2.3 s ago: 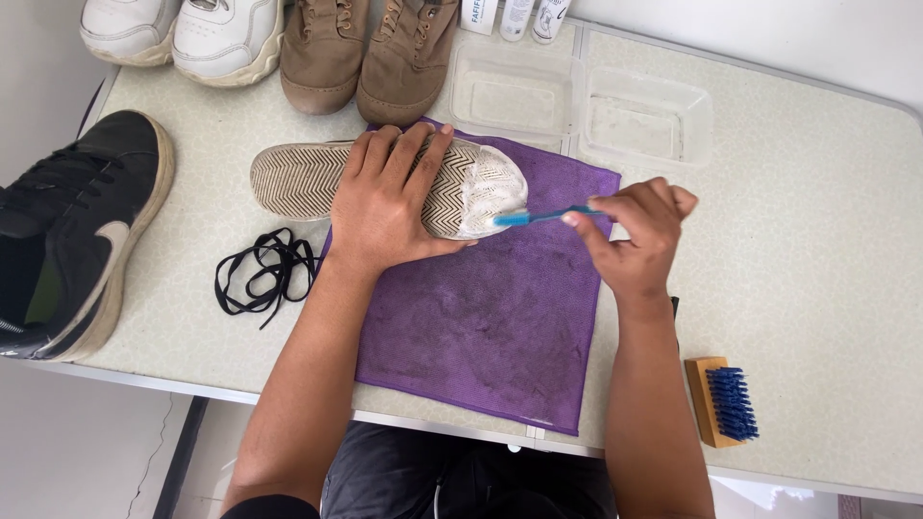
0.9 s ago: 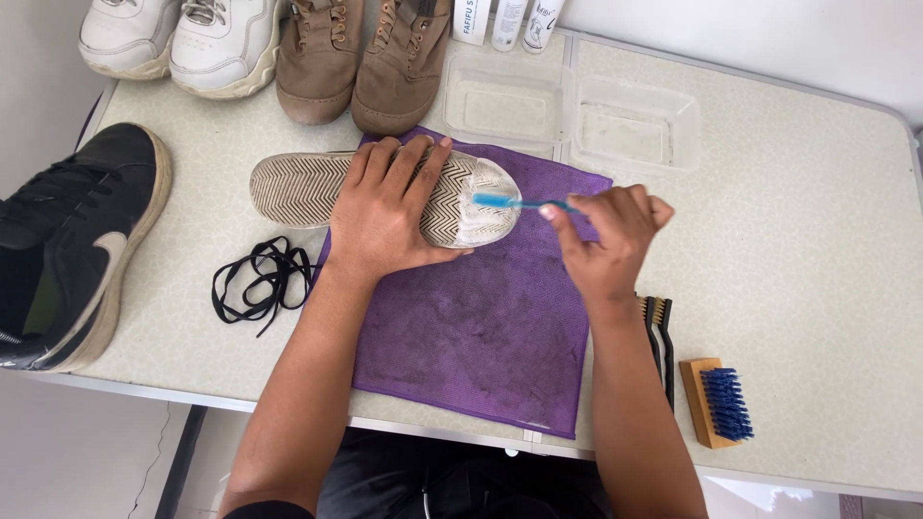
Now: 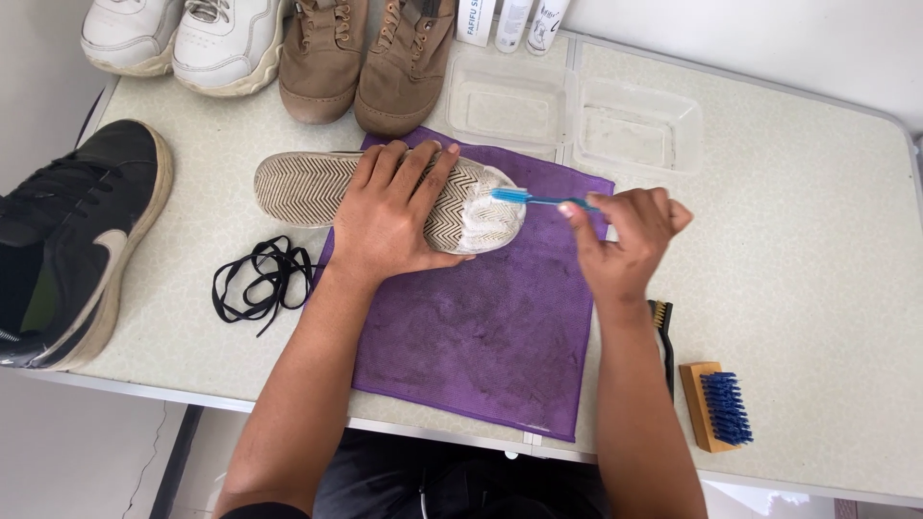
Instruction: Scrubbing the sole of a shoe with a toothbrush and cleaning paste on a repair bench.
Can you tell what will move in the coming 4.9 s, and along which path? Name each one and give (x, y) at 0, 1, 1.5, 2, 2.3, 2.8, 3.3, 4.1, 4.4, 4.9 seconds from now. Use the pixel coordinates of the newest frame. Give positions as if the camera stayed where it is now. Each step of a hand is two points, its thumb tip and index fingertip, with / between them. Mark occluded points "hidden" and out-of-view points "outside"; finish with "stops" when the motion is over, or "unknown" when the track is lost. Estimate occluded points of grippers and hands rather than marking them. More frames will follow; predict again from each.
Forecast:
sneaker with white herringbone sole: (392, 198) (393, 200) (393, 200) (392, 200) (396, 198) (393, 202) (393, 197) (394, 187) (393, 175) (394, 173)
blue toothbrush: (555, 200) (535, 212) (553, 204) (531, 224) (535, 219) (549, 199) (549, 214) (556, 208) (559, 204) (556, 196)
left hand: (479, 254)/(456, 148) (474, 261)/(458, 153) (467, 269)/(461, 162) (475, 269)/(459, 158) (475, 268)/(463, 160) (473, 269)/(462, 161) (473, 268)/(458, 158) (470, 242)/(426, 130) (462, 223)/(400, 111) (447, 213)/(386, 104)
right hand: (555, 208)/(576, 206) (540, 213)/(559, 213) (554, 205)/(574, 206) (540, 218)/(560, 214) (542, 217)/(564, 212) (551, 203)/(574, 203) (552, 210)/(574, 208) (560, 206)/(581, 207) (562, 201)/(582, 207) (561, 198)/(576, 194)

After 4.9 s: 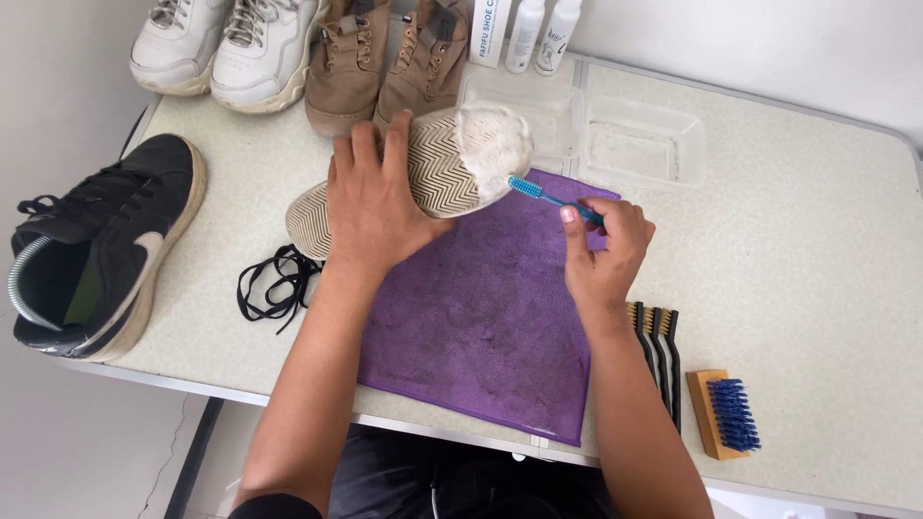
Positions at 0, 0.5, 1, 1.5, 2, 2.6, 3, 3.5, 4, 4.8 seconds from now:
sneaker with white herringbone sole: (408, 180) (442, 222) (453, 207) (449, 211) (444, 213) (462, 223) (468, 200) (429, 195) (417, 208) (417, 173)
blue toothbrush: (560, 202) (527, 140) (543, 121) (519, 126) (510, 126) (504, 128) (535, 99) outside (457, 81) (475, 32)
left hand: (457, 218)/(402, 117) (507, 224)/(390, 156) (503, 222)/(405, 164) (497, 226)/(411, 156) (452, 182)/(453, 120) (463, 198)/(454, 131) (468, 164)/(466, 89) (411, 161)/(393, 85) (401, 173)/(387, 100) (404, 144)/(397, 56)
right hand: (564, 203)/(578, 201) (532, 142)/(533, 132) (548, 123)/(560, 107) (505, 157)/(514, 132) (502, 149)/(516, 133) (516, 125)/(538, 119) (538, 94)/(569, 93) outside/(508, 4) (463, 77)/(492, 76) (482, 32)/(516, 37)

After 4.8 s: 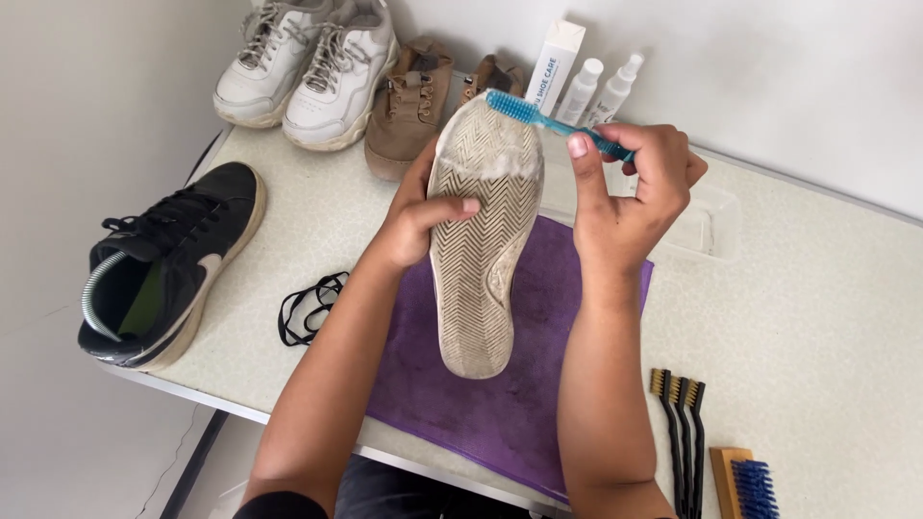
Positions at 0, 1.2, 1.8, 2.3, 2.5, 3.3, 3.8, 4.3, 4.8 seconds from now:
sneaker with white herringbone sole: (480, 235) (492, 266) (491, 269) (488, 270) (489, 271) (491, 279) (498, 282) (492, 279) (490, 279)
blue toothbrush: (560, 127) (603, 189) (607, 193) (595, 193) (608, 197) (612, 198) (588, 194) (599, 204) (618, 200)
left hand: (474, 208)/(476, 130) (482, 243)/(492, 187) (480, 245)/(492, 189) (479, 246)/(492, 193) (480, 246)/(489, 197) (489, 246)/(495, 210) (499, 252)/(503, 217) (493, 244)/(494, 210) (485, 249)/(496, 204)
right hand: (568, 129)/(595, 133) (605, 192)/(628, 188) (608, 193)/(631, 189) (598, 197)/(619, 192) (607, 198)/(628, 191) (610, 199)/(630, 192) (587, 197)/(607, 192) (599, 202)/(620, 195) (615, 200)/(634, 195)

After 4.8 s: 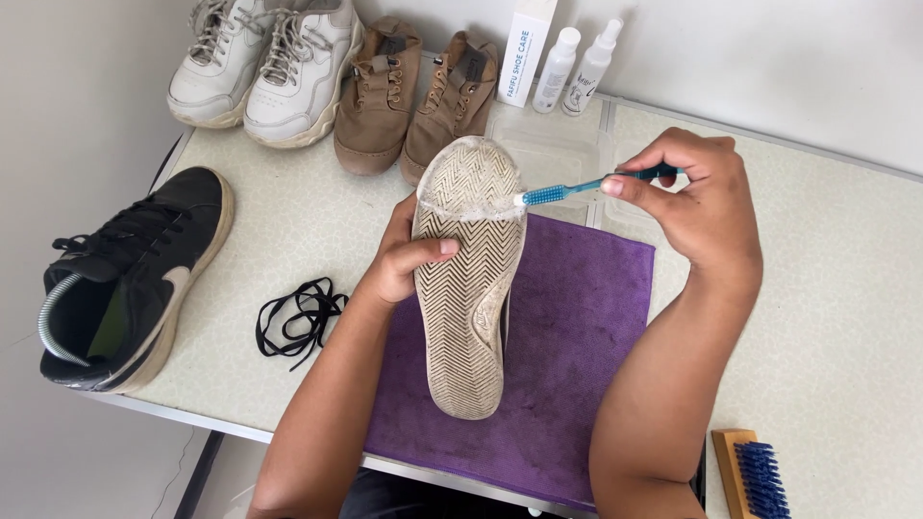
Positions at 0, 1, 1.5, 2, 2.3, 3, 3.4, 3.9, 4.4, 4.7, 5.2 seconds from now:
blue toothbrush: (597, 183) (565, 199) (594, 176) (559, 182) (577, 179) (581, 181) (570, 191) (574, 190) (593, 194) (530, 202) (531, 195)
right hand: (594, 182)/(615, 176) (567, 195)/(588, 184) (593, 175)/(615, 171) (565, 184)/(585, 174) (578, 180)/(600, 173) (580, 183)/(603, 182) (574, 196)/(594, 199) (577, 197)/(595, 198) (592, 197)/(610, 198) (542, 205)/(566, 201) (537, 197)/(566, 196)

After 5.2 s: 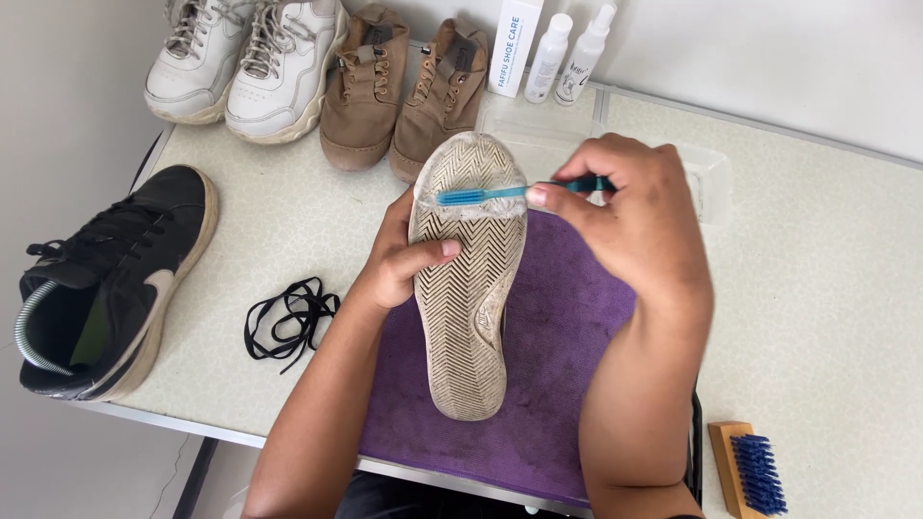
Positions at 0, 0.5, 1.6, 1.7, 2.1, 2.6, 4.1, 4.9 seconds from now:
blue toothbrush: (522, 192) (555, 192) (582, 170) (555, 174) (577, 164) (553, 161) (563, 155) (546, 151)
right hand: (529, 194)/(559, 192) (566, 194)/(591, 193) (580, 173)/(604, 169) (559, 175)/(589, 174) (579, 163)/(606, 163) (554, 158)/(582, 164) (566, 155)/(589, 150) (555, 153)/(577, 152)

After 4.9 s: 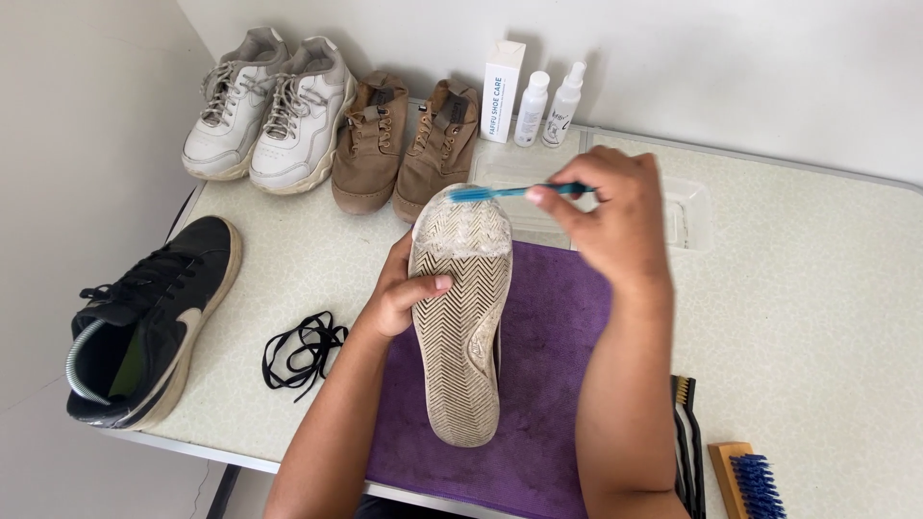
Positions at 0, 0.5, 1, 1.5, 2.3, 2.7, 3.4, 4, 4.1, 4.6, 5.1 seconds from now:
blue toothbrush: (522, 190) (538, 192) (548, 192) (539, 191) (557, 190) (539, 198) (547, 198) (531, 207) (499, 217) (496, 223) (522, 219)
right hand: (530, 192)/(549, 190) (542, 193)/(561, 194) (550, 194)/(570, 194) (541, 196)/(564, 192) (560, 192)/(579, 194) (544, 200)/(561, 197) (549, 200)/(568, 197) (533, 209)/(551, 202) (517, 214)/(533, 206) (512, 224)/(527, 214) (536, 222)/(550, 214)

